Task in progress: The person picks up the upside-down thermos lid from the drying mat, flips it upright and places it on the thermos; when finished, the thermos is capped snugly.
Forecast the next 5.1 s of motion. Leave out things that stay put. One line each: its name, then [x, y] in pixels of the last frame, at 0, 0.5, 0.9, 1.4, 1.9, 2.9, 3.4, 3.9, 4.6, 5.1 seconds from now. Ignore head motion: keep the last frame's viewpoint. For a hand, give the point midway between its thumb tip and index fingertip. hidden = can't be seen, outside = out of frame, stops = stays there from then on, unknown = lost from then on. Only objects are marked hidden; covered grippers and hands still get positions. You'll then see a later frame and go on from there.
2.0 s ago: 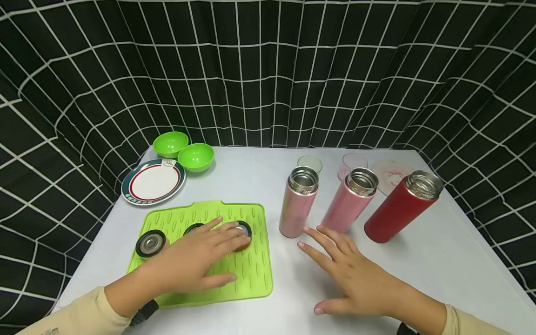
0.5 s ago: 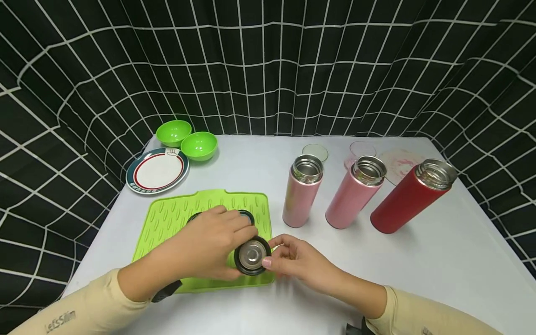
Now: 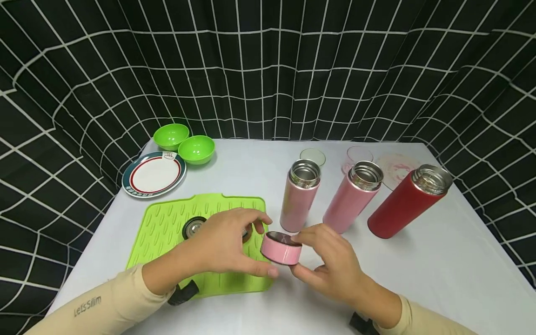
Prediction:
pink thermos lid with steel top: [281, 248] [287, 181] [307, 166] stops
left hand: [280, 251] [298, 188] [315, 169] [312, 168] [315, 168] [310, 163] [312, 165] [310, 166] [311, 168] [315, 172]
right hand: [294, 251] [309, 208] [297, 196] stops

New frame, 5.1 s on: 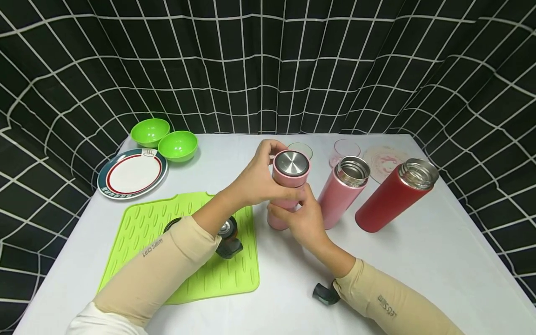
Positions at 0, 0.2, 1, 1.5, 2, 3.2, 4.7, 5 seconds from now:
pink thermos lid with steel top: [173, 226] [173, 226] [173, 226] [173, 226] [173, 226] [173, 226] [274, 283] [287, 267]
left hand: [300, 169] [299, 170] [300, 168] [302, 169] [300, 168] [253, 167] [289, 275] [298, 255]
right hand: [283, 195] [283, 196] [283, 197] [283, 199] [284, 198] [296, 216] [277, 269] [292, 258]

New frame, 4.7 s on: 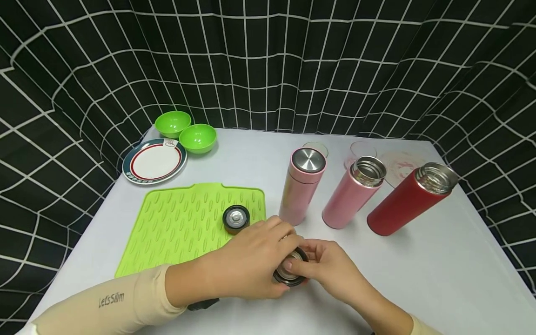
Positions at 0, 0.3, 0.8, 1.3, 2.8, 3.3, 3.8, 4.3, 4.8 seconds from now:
pink thermos lid with steel top: [290, 266] [305, 248] [293, 227] [282, 219] [317, 220] stops
pink thermos bottle: [353, 195] [353, 195] [353, 195] [350, 202] [304, 251] stops
left hand: [301, 267] [311, 248] [302, 235] [292, 225] [323, 229] stops
right hand: [289, 261] [306, 249] [347, 217] [340, 209] [295, 261] [294, 258] [295, 259] [297, 256] [296, 251]

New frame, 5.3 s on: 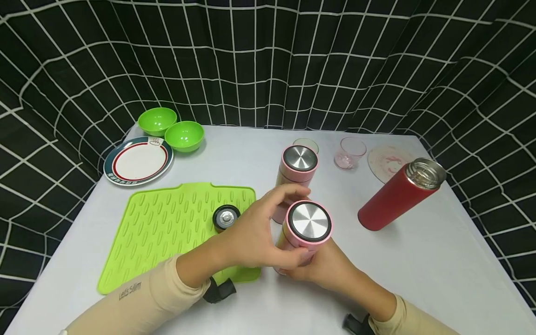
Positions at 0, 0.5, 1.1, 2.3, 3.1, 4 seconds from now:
pink thermos lid with steel top: [307, 225] [307, 227] [307, 228] [306, 229] [309, 230] [364, 190]
pink thermos bottle: [296, 249] [296, 251] [294, 253] [294, 255] [294, 254] [345, 215]
left hand: [314, 227] [316, 227] [318, 229] [318, 230] [320, 229] [234, 189]
right hand: [289, 256] [288, 256] [287, 256] [290, 261] [292, 262] [334, 223]

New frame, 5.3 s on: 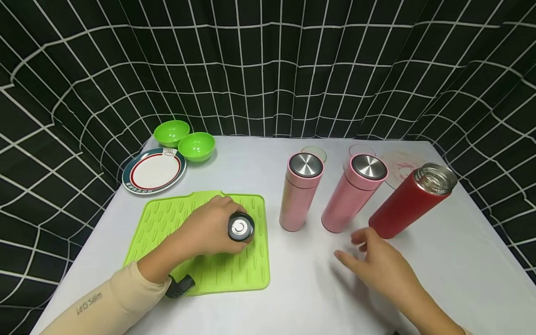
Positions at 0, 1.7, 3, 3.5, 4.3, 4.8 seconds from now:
red thermos lid with steel top: [240, 228] [295, 251] [303, 214] [324, 230] stops
red thermos bottle: [410, 202] [410, 202] [324, 252] [309, 259] stops
left hand: [251, 232] [305, 258] [313, 220] [333, 235] stops
right hand: [346, 243] [394, 236] [316, 262] [302, 265] stops

